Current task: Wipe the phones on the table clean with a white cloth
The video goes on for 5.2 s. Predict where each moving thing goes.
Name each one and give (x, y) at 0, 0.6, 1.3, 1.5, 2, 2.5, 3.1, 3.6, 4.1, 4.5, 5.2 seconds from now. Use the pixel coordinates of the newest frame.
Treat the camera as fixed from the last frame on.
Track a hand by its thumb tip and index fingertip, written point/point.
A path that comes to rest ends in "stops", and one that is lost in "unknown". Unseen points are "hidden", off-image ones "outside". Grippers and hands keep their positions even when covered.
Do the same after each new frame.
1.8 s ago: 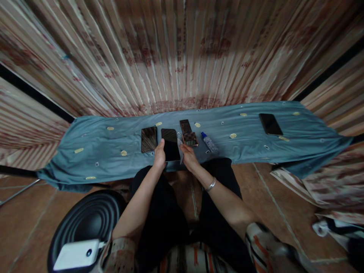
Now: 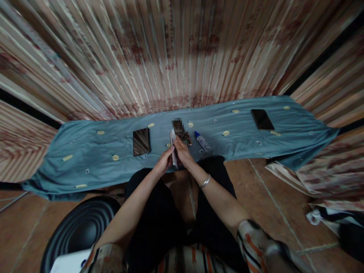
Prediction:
lavender smartphone: (173, 149) (168, 153) (168, 151) (168, 151) (170, 152) (169, 155) (166, 154) (165, 152) (166, 150) stops
small white cloth: (173, 137) (167, 142) (171, 137) (171, 137) (171, 135) (166, 142) (168, 135) (170, 139) (171, 140) (169, 143) hidden
left hand: (175, 145)/(180, 147) (165, 143)/(173, 141) (165, 143)/(176, 147) (163, 142)/(175, 146) (166, 144)/(179, 150) (167, 145)/(176, 149) (164, 146)/(175, 152) (162, 145)/(172, 148) (167, 147)/(166, 143) (168, 147)/(164, 141) (171, 150)/(160, 140)
right hand: (172, 138)/(171, 134) (167, 144)/(163, 138) (170, 138)/(168, 135) (171, 139)/(168, 136) (172, 136)/(168, 134) (172, 148)/(161, 142) (171, 141)/(165, 132) (169, 140)/(167, 137) (169, 140)/(167, 139) (166, 146)/(164, 143) (166, 147)/(162, 147)

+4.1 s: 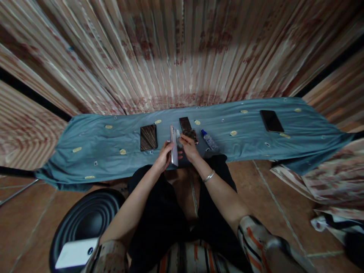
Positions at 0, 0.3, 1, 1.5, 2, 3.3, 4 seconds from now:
lavender smartphone: (173, 146) (174, 146) (175, 148) (173, 148) (158, 142) (171, 148) (171, 148)
small white cloth: (178, 136) (176, 139) hidden hidden (169, 162) (177, 150) (173, 152)
left hand: (175, 143)/(173, 139) (175, 143)/(172, 137) (179, 146)/(167, 136) (177, 146)/(158, 133) (165, 138)/(146, 136) (174, 141)/(157, 136) (166, 135)/(174, 135)
right hand: (176, 137)/(174, 136) (174, 142)/(171, 139) (173, 144)/(170, 143) (170, 146)/(168, 148) (177, 161)/(170, 158) (175, 151)/(172, 147) (172, 152)/(167, 149)

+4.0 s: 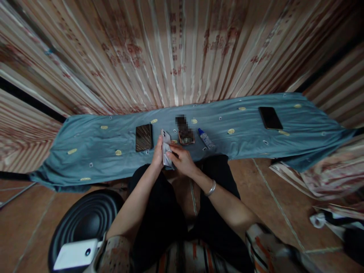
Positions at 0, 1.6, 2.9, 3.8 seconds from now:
lavender smartphone: (167, 149) (169, 154) (171, 156) (165, 150)
small white cloth: (168, 152) (171, 137) (169, 140) (162, 158)
left hand: (161, 135)/(169, 135) (167, 137)/(170, 135) (167, 139)/(169, 136) (156, 139)/(167, 136)
right hand: (166, 153)/(162, 150) (170, 143)/(169, 134) (170, 145)/(166, 137) (165, 165)/(157, 153)

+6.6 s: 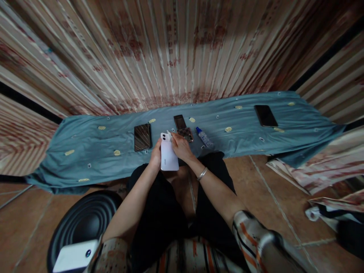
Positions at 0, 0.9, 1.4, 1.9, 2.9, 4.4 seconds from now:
lavender smartphone: hidden hidden (167, 153) (168, 153) (162, 150) (166, 145)
small white cloth: (169, 136) (166, 137) (168, 138) (168, 138) (167, 145) (161, 159)
right hand: (171, 138)/(167, 133) (169, 140)/(163, 133) (170, 142)/(166, 133) (169, 144)/(164, 135) (167, 151)/(163, 141) (162, 164)/(160, 152)

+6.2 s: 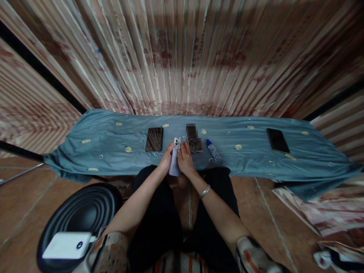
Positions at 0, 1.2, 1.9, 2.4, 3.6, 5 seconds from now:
lavender smartphone: (175, 158) (174, 156) (172, 154) (170, 152) (172, 152) hidden
small white cloth: (179, 145) (181, 143) (177, 154) (176, 165) (174, 164) (183, 144)
left hand: (175, 143)/(177, 143) (171, 141)/(175, 142) (167, 139)/(172, 141) stops
right hand: (178, 150)/(179, 141) (181, 147)/(178, 144) (177, 157)/(173, 157) (173, 169)/(173, 167) (172, 170)/(173, 159) (184, 154)/(179, 145)

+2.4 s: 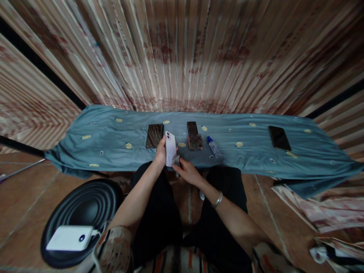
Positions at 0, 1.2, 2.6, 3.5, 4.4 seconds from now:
lavender smartphone: (171, 149) (173, 149) hidden (178, 154) (177, 153)
small white cloth: (176, 162) (174, 161) (183, 141) (187, 143) (184, 141)
right hand: (173, 166)/(173, 164) (172, 166)/(173, 156) (184, 151)/(179, 142) (189, 146)/(184, 138) (184, 150)/(180, 141)

